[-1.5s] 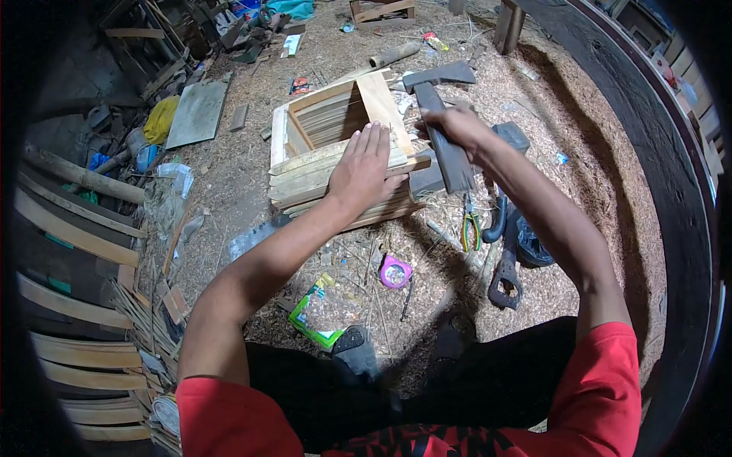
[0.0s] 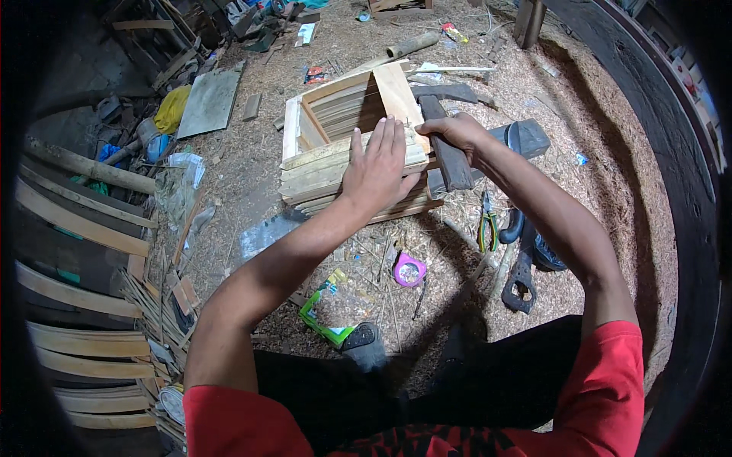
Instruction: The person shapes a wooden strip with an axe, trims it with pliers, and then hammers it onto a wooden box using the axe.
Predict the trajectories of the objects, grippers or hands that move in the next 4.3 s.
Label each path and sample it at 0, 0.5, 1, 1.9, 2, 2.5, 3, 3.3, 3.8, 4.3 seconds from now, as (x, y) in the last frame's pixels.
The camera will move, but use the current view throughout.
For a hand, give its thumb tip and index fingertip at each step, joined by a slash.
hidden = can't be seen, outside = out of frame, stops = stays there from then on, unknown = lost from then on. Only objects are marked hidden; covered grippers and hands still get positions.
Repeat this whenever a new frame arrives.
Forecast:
axe with dark wooden handle: (441, 129) (443, 131) (463, 87) (449, 108) (449, 123) (469, 111) (444, 117) (449, 111) (453, 115) (442, 121)
left hand: (412, 170)/(397, 119) (415, 170)/(398, 120) (416, 163)/(395, 114) (408, 166)/(396, 119) (410, 166)/(396, 120) (407, 128)/(392, 122) (392, 120)/(377, 138) (400, 123)/(379, 140) (394, 124)/(380, 149) (392, 122)/(380, 147)
right hand: (418, 126)/(424, 131) (420, 126)/(423, 133) (448, 99)/(464, 100) (458, 130)/(459, 106) (461, 138)/(459, 114) (456, 120)/(464, 110) (448, 134)/(455, 117) (454, 132)/(459, 116) (463, 141)/(470, 117) (456, 150)/(460, 123)

